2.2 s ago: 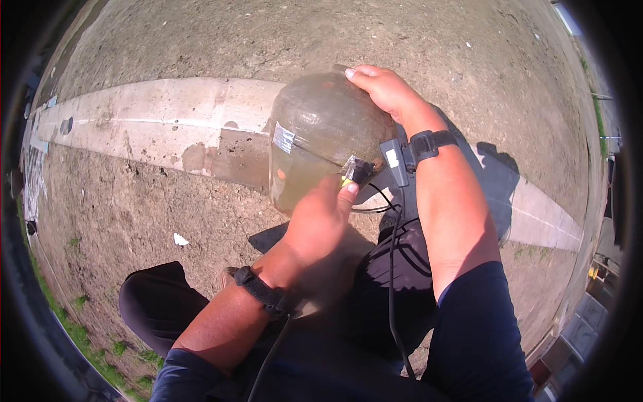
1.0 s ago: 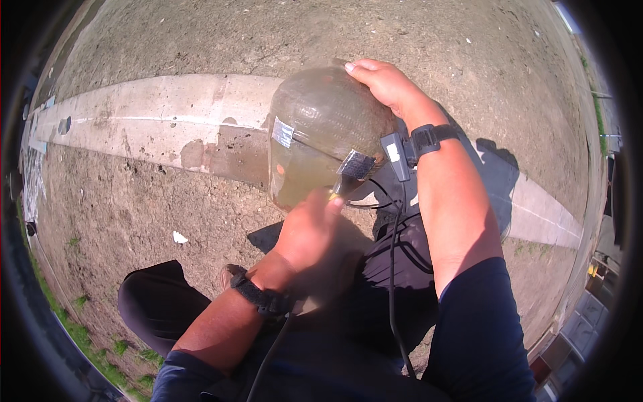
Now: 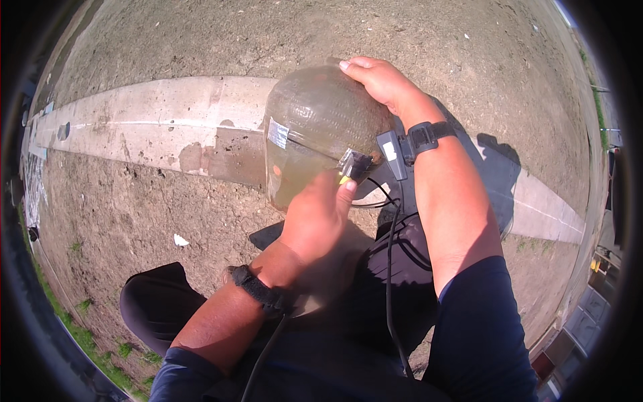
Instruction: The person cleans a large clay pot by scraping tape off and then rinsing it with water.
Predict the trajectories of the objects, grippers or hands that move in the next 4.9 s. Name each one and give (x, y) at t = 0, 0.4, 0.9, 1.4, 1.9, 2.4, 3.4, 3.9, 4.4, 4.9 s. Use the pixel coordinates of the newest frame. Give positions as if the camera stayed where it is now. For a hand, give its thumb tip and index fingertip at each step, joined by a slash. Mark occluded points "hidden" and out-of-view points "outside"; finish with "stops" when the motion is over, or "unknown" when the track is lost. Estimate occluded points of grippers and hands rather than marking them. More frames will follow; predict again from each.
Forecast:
yellow and black utility knife: (337, 196) (338, 191) (339, 191) (338, 194) (333, 198) (324, 215) (307, 206) (310, 194) (329, 183) (315, 183)
left hand: (351, 183)/(336, 187) (351, 177)/(336, 183) (353, 176)/(338, 182) (350, 177)/(336, 185) (348, 184)/(335, 188) (335, 200)/(324, 201) (328, 202)/(309, 189) (325, 190)/(307, 169) (327, 182)/(339, 157) (338, 183)/(353, 168)

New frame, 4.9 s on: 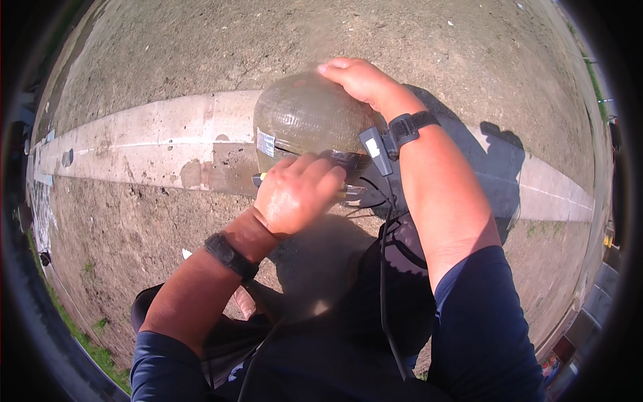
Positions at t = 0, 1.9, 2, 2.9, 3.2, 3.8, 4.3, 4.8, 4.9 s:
large glazed clay pot: (313, 131) (318, 144) stops
yellow and black utility knife: (305, 188) (90, 222) (90, 228) (123, 211) stops
left hand: (329, 185)/(341, 170) (88, 201)/(86, 197) (89, 208)/(86, 204) (129, 205)/(128, 193) (128, 206)/(124, 198) (130, 207)/(126, 199) (129, 209)/(125, 197) (127, 202)/(121, 197) (128, 202)/(122, 197)
right hand: (319, 65)/(323, 75) (331, 66)/(331, 70) stops

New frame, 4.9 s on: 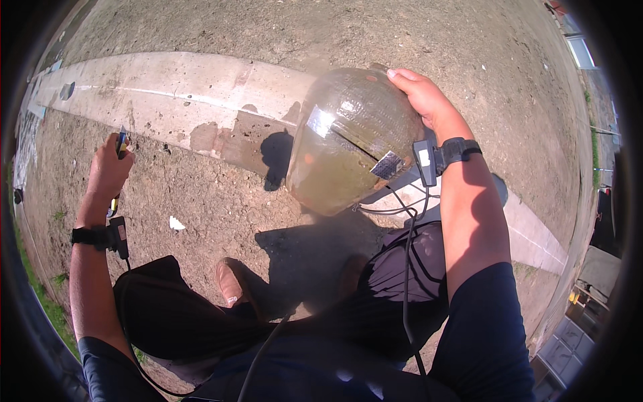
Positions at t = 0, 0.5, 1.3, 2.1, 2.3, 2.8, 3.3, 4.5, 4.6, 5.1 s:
yellow and black utility knife: (119, 163) (120, 164) (122, 164) (123, 163) (123, 163) (125, 164) (139, 175) (267, 128) stops
left hand: (128, 149)/(122, 142) (128, 152)/(126, 142) (135, 152)/(129, 144) (135, 151)/(131, 142) (134, 150)/(129, 141) (135, 150)/(134, 141) (149, 141)/(151, 142) (287, 129)/(295, 118) (287, 129)/(296, 118) (287, 128)/(301, 116)

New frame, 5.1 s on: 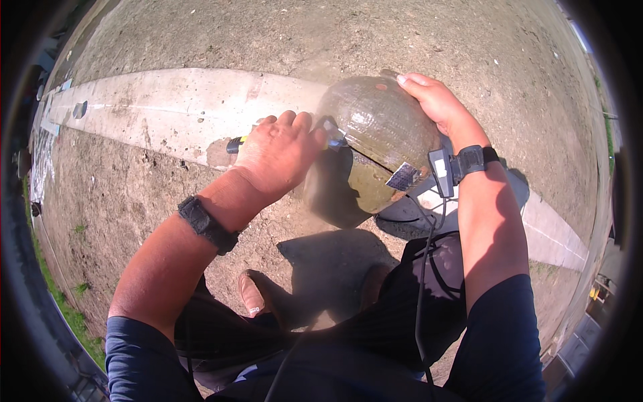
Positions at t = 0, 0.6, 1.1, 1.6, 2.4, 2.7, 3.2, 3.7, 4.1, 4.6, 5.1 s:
yellow and black utility knife: (281, 144) (283, 142) (279, 145) (293, 157) (284, 138) (280, 134) stops
left hand: (302, 144)/(316, 131) (303, 144)/(316, 131) (301, 146)/(305, 134) (305, 162)/(299, 139) (310, 147)/(313, 133) (305, 143)/(317, 132) (304, 144)/(321, 132) stops

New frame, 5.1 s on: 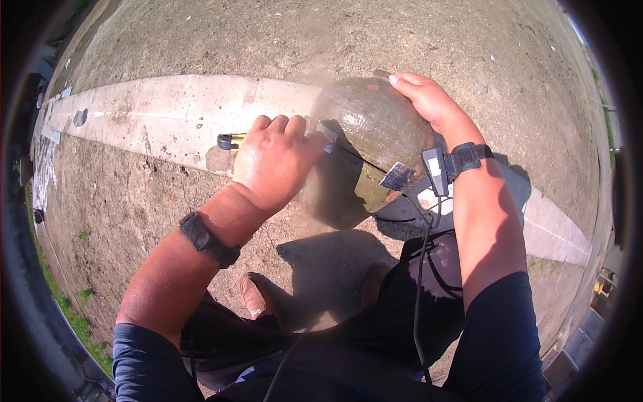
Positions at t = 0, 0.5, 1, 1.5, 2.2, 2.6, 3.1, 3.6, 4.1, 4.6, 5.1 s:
yellow and black utility knife: (269, 143) (271, 146) (270, 145) (269, 145) (270, 143) (352, 241) (388, 235) (397, 236) (393, 240) (401, 236) (412, 232)
left hand: (300, 149)/(316, 137) (300, 150)/(316, 138) (298, 148)/(313, 136) (297, 147)/(308, 138) (298, 146)/(310, 136) (363, 206)/(364, 213) (389, 192)/(394, 203) (394, 190)/(400, 200) (397, 197)/(396, 204) (397, 191)/(401, 201) (405, 186)/(410, 190)

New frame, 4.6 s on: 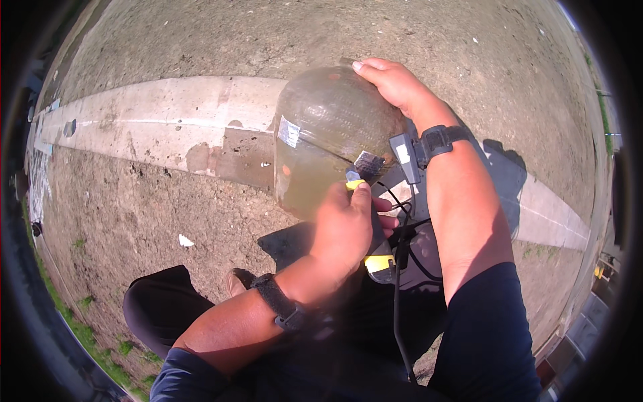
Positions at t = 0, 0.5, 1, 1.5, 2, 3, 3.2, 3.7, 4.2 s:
large glazed clay pot: (335, 139) (334, 139) (336, 140) (335, 140) (335, 140) (337, 139) (337, 140) (320, 169) (280, 179)
yellow and black utility knife: (371, 226) (382, 222) (365, 237) (376, 229) (394, 212) (153, 228) (162, 245) (192, 295) (125, 363)
left hand: (363, 180)/(370, 190) (371, 174)/(379, 178) (367, 193)/(362, 192) (373, 191)/(368, 186) (378, 172)/(377, 182) (129, 195)/(141, 184) (131, 213)/(143, 199) (172, 265)/(178, 257) (113, 348)/(117, 348)
right hand: (353, 65)/(353, 66) (353, 65)/(353, 67) (352, 65)/(352, 68) (352, 65)/(351, 69) (352, 65)/(353, 69) (362, 67)/(364, 69) (363, 69)/(365, 73) (355, 118)/(364, 128) (287, 139)/(310, 137)

